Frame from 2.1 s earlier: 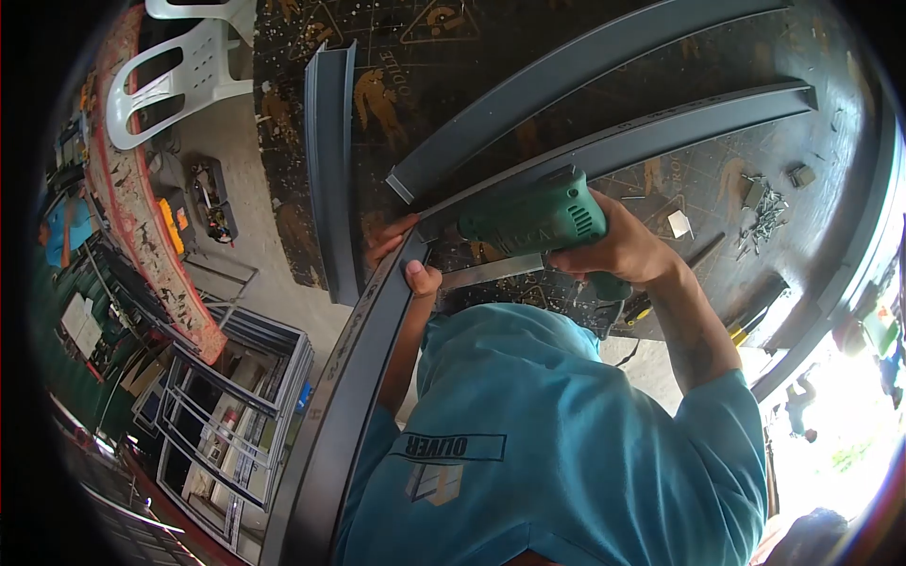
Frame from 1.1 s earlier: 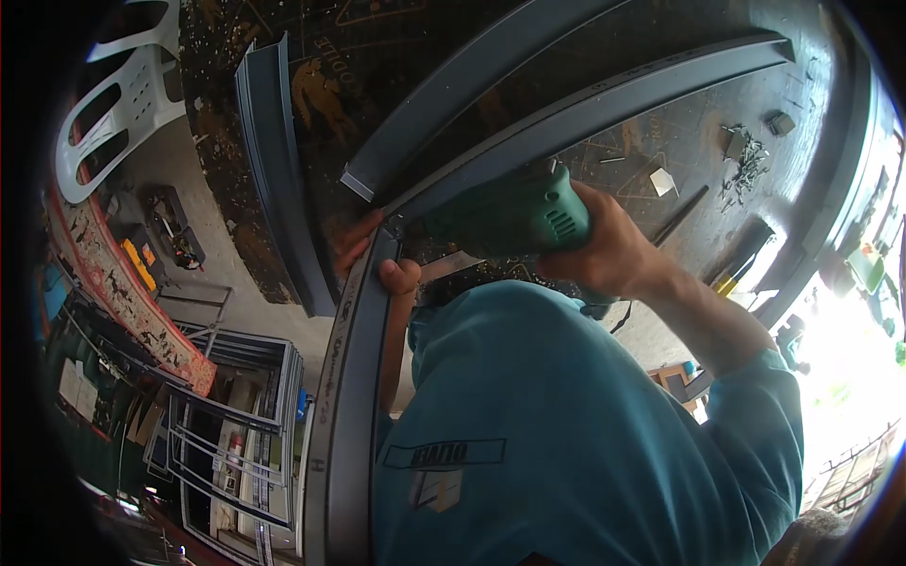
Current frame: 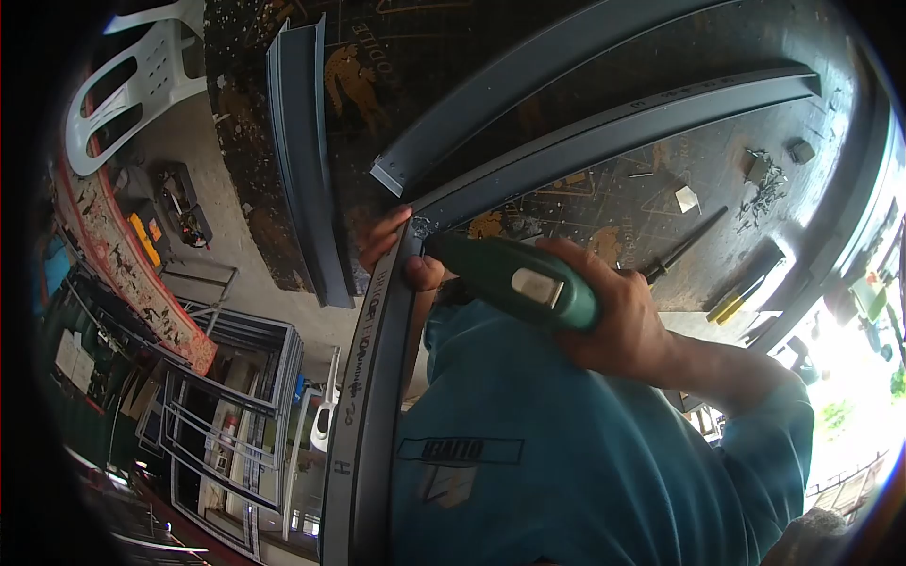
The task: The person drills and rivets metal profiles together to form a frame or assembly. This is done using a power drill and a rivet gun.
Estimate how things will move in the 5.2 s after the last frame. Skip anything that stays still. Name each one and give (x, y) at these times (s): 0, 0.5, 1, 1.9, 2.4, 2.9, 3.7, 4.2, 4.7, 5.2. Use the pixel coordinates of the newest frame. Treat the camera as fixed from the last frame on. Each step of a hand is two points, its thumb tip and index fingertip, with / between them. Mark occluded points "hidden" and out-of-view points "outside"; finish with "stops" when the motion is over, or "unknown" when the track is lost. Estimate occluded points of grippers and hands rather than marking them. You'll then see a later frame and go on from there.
green power drill: (517, 279) (510, 291) (510, 289) (479, 268) (525, 232) (759, 291) (735, 270) stops
yellow-handled rivet gun: (745, 284) (745, 284) (745, 284) (745, 284) (745, 284) (745, 284) (753, 275) (762, 272) (681, 303) (621, 310)
L-shaped gray metal profile assembly: (382, 311) (383, 307) (383, 302) (379, 298) (378, 325) (357, 353) (340, 347) stops
left hand: (408, 254)/(388, 233) (411, 255)/(389, 232) (409, 255)/(391, 233) (415, 253)/(388, 230) (413, 256)/(393, 237) (421, 258)/(400, 225) (694, 288)/(694, 277) (752, 154)/(750, 147) (689, 314)/(692, 290) (508, 355)/(511, 338)
right hand: (562, 323)/(549, 238) (550, 329)/(540, 249) (543, 324)/(538, 248) (528, 299)/(494, 221) (548, 288)/(544, 239) (755, 327)/(744, 304) (747, 307)/(763, 313) (752, 324)/(761, 311) (696, 424)/(710, 392) (638, 435)/(642, 407)

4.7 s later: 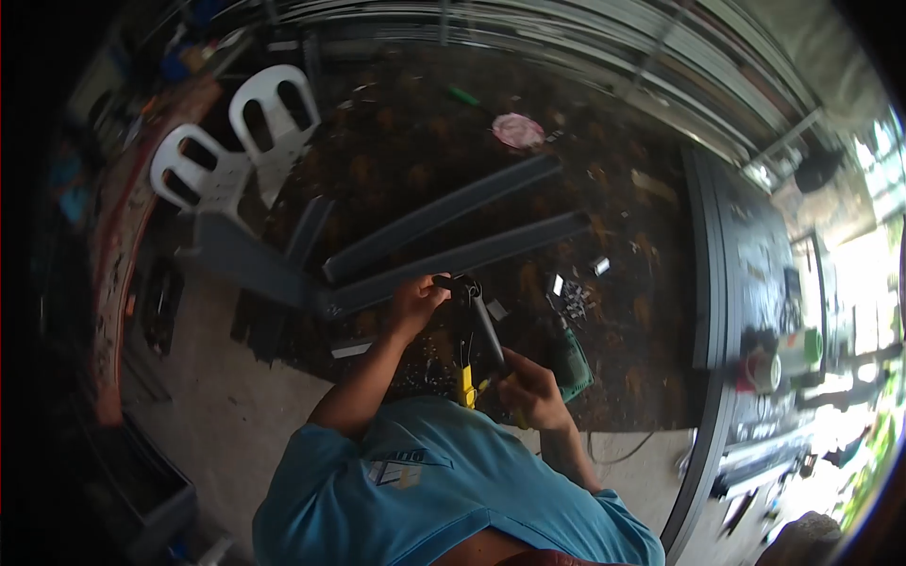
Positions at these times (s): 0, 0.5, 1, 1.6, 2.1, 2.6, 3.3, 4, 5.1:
yellow-handled rivet gun: (478, 337) (428, 346) (420, 339) (414, 341) (369, 349) (364, 347) (366, 347) (370, 337) (366, 336)
L-shaped gray metal profile assembly: (276, 280) (276, 280) (276, 280) (276, 280) (268, 285) (263, 292) stops
left hand: (446, 286)/(449, 280) (350, 302)/(354, 297) (358, 280)/(366, 274) (397, 292)/(371, 274) (331, 325)/(312, 294) (333, 318)/(329, 294) (325, 296)/(325, 288) stops
right hand: (500, 385)/(497, 351) (442, 398)/(436, 364) (425, 384)/(428, 352) (414, 371)/(420, 341) (378, 354)/(377, 341) (374, 359)/(377, 334) (378, 342)/(350, 373) (399, 344)/(399, 331) (369, 353)/(379, 331)

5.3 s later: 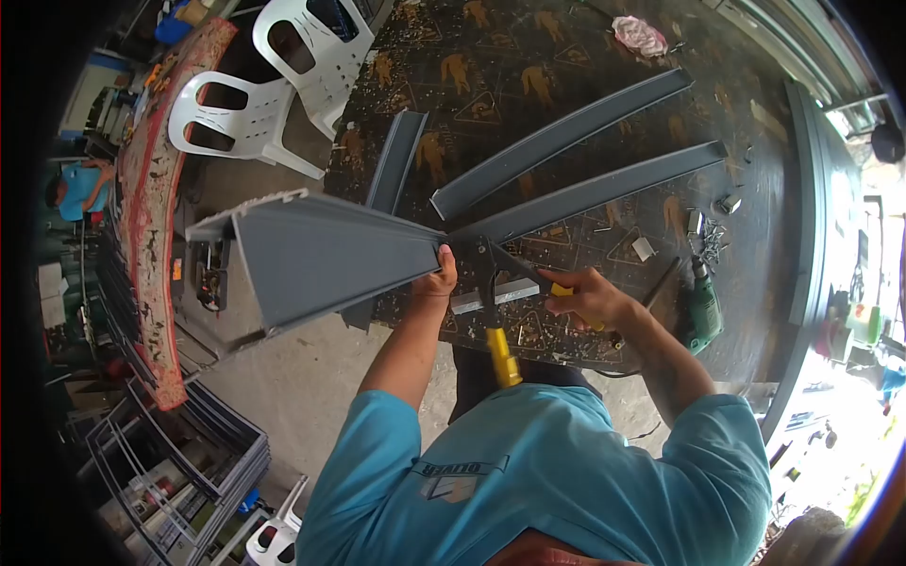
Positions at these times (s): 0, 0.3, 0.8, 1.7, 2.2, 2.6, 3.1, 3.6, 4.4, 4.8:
green power drill: (704, 311) (704, 311) (704, 311) (704, 311) (704, 311) (704, 311) (704, 311) (705, 311) (572, 239) (542, 226)
yellow-handled rivet gun: (505, 293) (509, 300) (499, 304) (495, 318) (539, 286) (780, 368) (737, 320) stops
L-shaped gray metal profile assembly: (361, 252) (358, 259) (353, 256) (412, 222) (384, 226) (383, 223) (379, 240) (383, 245) (380, 268) (398, 265)
left hand: (444, 245)/(438, 236) (446, 247)/(437, 237) (444, 245)/(438, 236) (444, 249)/(433, 239) (449, 253)/(436, 243) (445, 255)/(432, 249) (452, 275)/(436, 251) (457, 273)/(435, 250) (440, 251)/(428, 236) (439, 252)/(419, 237)
right hand: (549, 306)/(541, 272) (529, 315)/(517, 310) (497, 339)/(489, 330) (527, 316)/(476, 346) (531, 337)/(532, 331) (789, 368)/(790, 361) (715, 339)/(721, 338) (721, 325)/(705, 323) (594, 243)/(584, 229) (566, 224)/(554, 219)

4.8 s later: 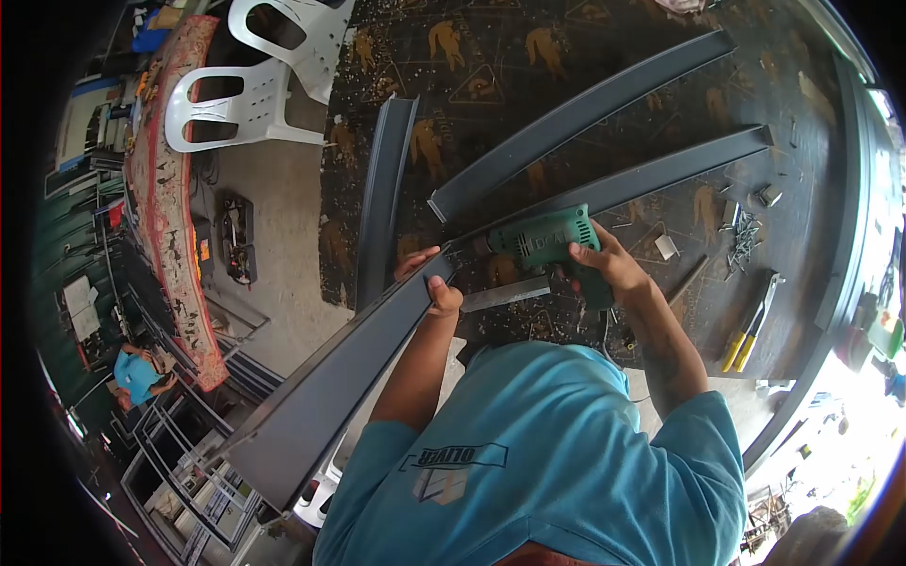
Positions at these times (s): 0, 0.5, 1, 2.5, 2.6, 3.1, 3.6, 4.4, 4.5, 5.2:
green power drill: (548, 238) (546, 239) (542, 228) (523, 252) (521, 254) (516, 258) (508, 254) (751, 302) (753, 312) (730, 308)
L-shaped gray metal profile assembly: (379, 333) (387, 332) (406, 303) (410, 296) (410, 295) (409, 294) (406, 307) (367, 289) (365, 282) (341, 264)
left hand: (435, 276)/(415, 256) (438, 272)/(419, 255) (438, 269)/(420, 255) (439, 265)/(424, 253) (439, 266)/(423, 254) (440, 266)/(421, 253) (441, 267)/(420, 256) (445, 262)/(430, 259) (454, 262)/(439, 261) (440, 252)/(416, 253)
right hand: (572, 247)/(562, 229) (563, 266)/(555, 224) (562, 264)/(549, 220) (549, 279)/(543, 217) (550, 281)/(535, 221) (549, 283)/(530, 225) (538, 280)/(521, 223) (744, 340)/(733, 322) (745, 346)/(735, 327) (716, 334)/(716, 322)

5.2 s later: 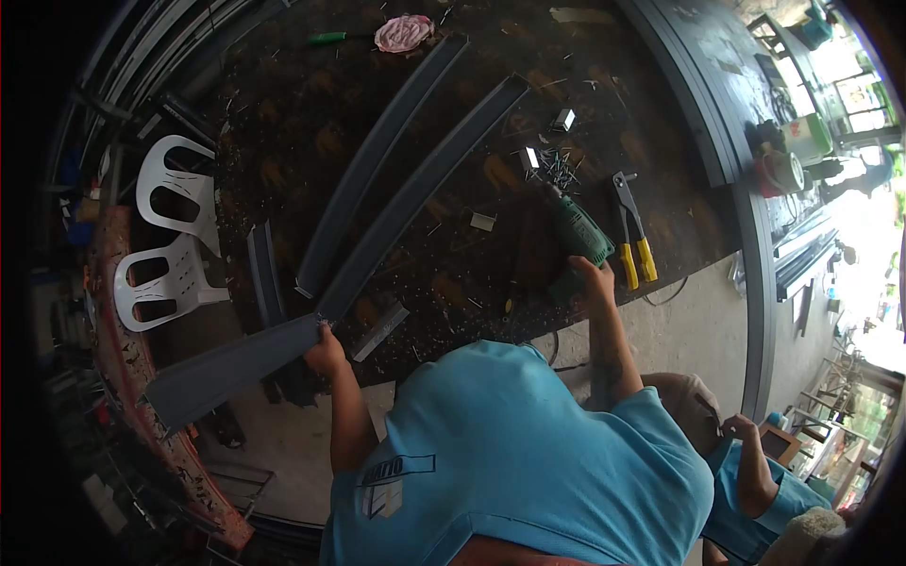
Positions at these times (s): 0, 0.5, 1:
L-shaped gray metal profile assembly: (258, 357) (270, 338) (300, 286)
left hand: (322, 322)/(310, 332) (329, 328)/(318, 335) (320, 350)/(304, 350)
right hand: (577, 259)/(579, 251) (579, 189)/(586, 190) (598, 186)/(601, 188)

